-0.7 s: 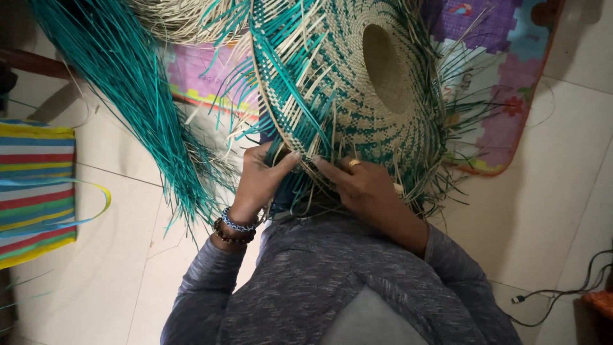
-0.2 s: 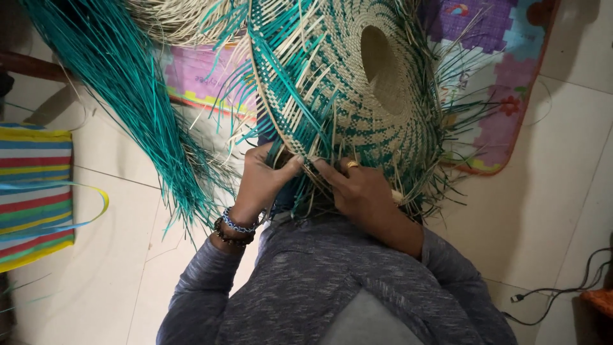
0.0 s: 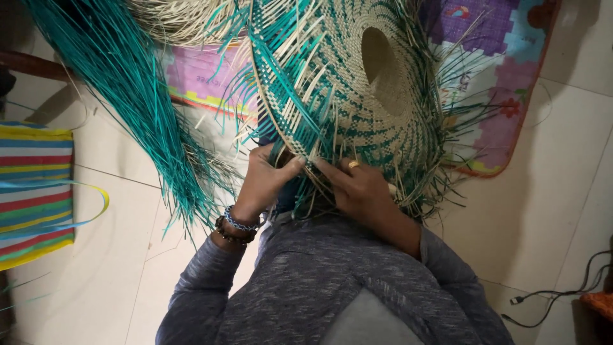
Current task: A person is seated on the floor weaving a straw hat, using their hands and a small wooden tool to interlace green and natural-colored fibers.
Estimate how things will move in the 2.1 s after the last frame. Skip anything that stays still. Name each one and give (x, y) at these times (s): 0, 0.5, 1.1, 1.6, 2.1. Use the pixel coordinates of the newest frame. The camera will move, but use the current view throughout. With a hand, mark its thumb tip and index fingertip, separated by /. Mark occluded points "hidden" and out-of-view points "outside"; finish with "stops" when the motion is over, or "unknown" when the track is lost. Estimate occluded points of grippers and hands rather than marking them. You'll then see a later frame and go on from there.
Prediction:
small wooden weaving tool: (391, 190) (386, 188) (408, 202) (393, 187) (393, 188)
left hand: (301, 159)/(301, 158) (306, 160)/(302, 168) (308, 155)/(293, 181) (305, 163)/(303, 167) (303, 162)/(303, 169)
right hand: (336, 176)/(316, 161) (332, 171)/(319, 164) (341, 181)/(318, 162) (334, 172)/(324, 165) (329, 172)/(329, 169)

